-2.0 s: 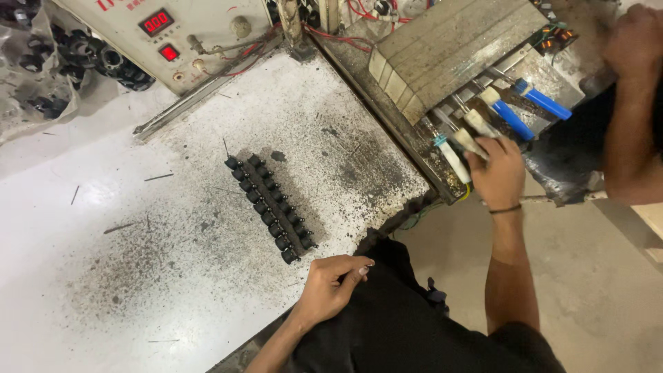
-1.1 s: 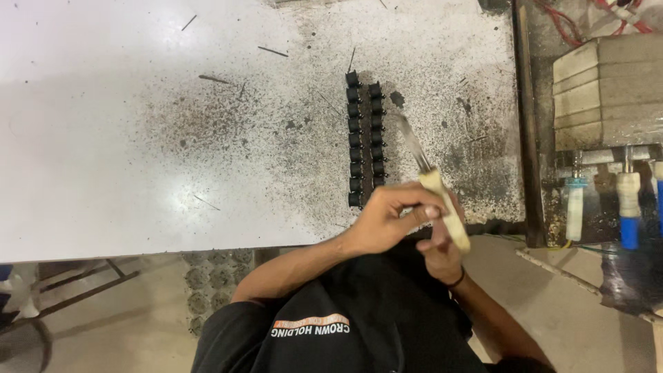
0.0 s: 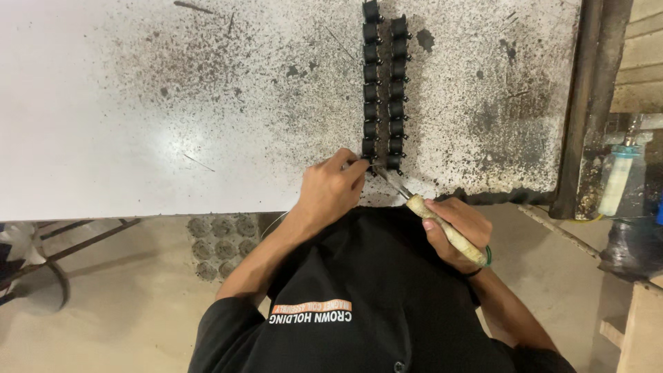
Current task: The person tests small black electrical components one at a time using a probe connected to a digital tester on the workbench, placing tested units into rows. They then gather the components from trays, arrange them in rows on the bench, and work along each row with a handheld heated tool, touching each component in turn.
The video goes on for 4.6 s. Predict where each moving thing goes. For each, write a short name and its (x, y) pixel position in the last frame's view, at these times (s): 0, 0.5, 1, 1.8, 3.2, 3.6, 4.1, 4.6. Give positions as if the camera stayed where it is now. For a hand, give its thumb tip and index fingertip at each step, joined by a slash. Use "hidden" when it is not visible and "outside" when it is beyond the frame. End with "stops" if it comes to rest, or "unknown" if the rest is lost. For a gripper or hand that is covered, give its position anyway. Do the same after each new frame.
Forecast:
cream-handled soldering iron: (427, 212) (425, 214) (427, 214) (427, 212) (430, 195) (434, 195) (436, 191) (448, 173)
left hand: (361, 173)/(366, 165) (361, 175)/(369, 166) (362, 177)/(369, 166) (363, 174)/(367, 163) (365, 158)/(372, 148) (366, 155)/(371, 148) (367, 151)/(369, 147) (344, 139)/(354, 130)
right hand: (426, 217)/(430, 202) (425, 217)/(429, 204) (428, 220)/(430, 206) (429, 219)/(430, 204) (436, 202)/(435, 184) (441, 202)/(440, 184) (440, 201)/(440, 182) (462, 182)/(458, 164)

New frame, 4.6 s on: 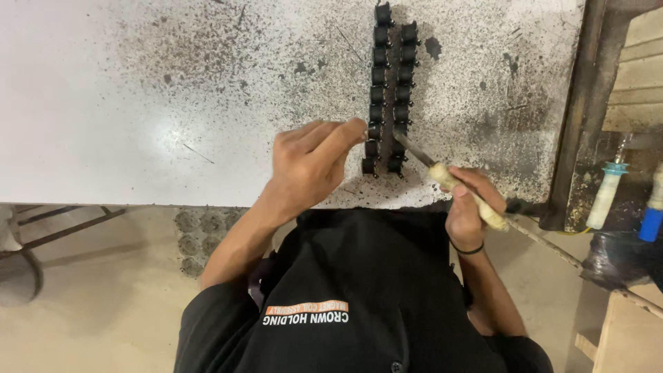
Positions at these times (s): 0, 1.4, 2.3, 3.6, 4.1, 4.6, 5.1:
cream-handled soldering iron: (446, 179) (431, 179) (435, 173) (435, 158) (433, 161) (436, 158) (463, 145)
left hand: (349, 139)/(361, 131) (371, 137)/(374, 131) (371, 134)/(369, 130) (373, 117)/(378, 116) (372, 117)/(378, 113) (374, 112)/(377, 109) (372, 106)/(371, 106)
right hand: (460, 189)/(457, 172) (441, 185)/(442, 169) (446, 180)/(445, 163) (443, 166)/(441, 150) (442, 168)/(443, 152) (443, 167)/(444, 152) (466, 157)/(468, 141)

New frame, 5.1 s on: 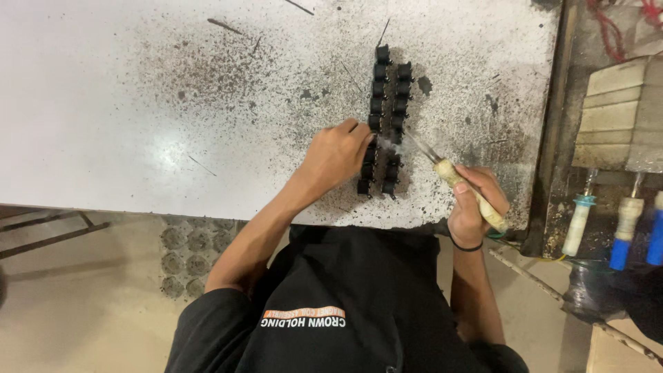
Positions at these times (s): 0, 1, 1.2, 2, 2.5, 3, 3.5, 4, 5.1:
cream-handled soldering iron: (451, 174) (423, 166) (423, 165) (425, 164) (423, 165) (433, 148) (422, 150) (425, 147) (425, 145)
thin solder wire: hidden hidden hidden hidden (384, 119) (383, 69) hidden hidden hidden
left hand: (370, 134)/(369, 134) (371, 124)/(376, 121) (371, 125)/(377, 124) (373, 122)/(376, 119) (373, 118)/(375, 117) (368, 88)/(370, 83) (367, 110)/(374, 105) (370, 108)/(372, 108) (371, 104)/(374, 102)
right hand: (453, 185)/(454, 171) (431, 173)/(432, 161) (432, 173)/(433, 161) (434, 173)/(435, 160) (430, 174)/(432, 161) (445, 156)/(444, 145) (429, 157)/(431, 144) stops

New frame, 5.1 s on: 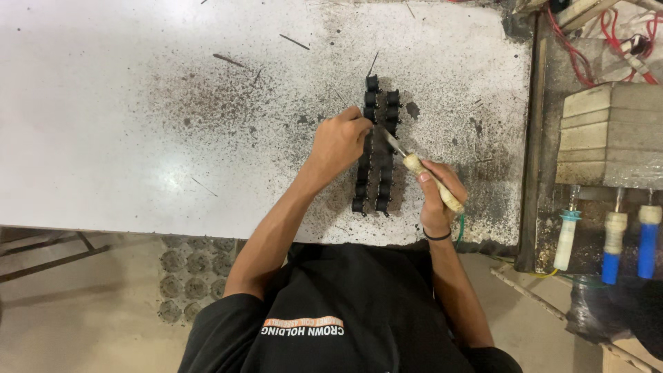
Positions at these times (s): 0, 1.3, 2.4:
cream-handled soldering iron: (416, 166) (417, 150) (417, 151)
left hand: (365, 129)/(367, 127) (368, 115)/(368, 115) (367, 115)/(371, 112)
right hand: (423, 175)/(423, 163) (424, 158)/(423, 147) (427, 157)/(426, 147)

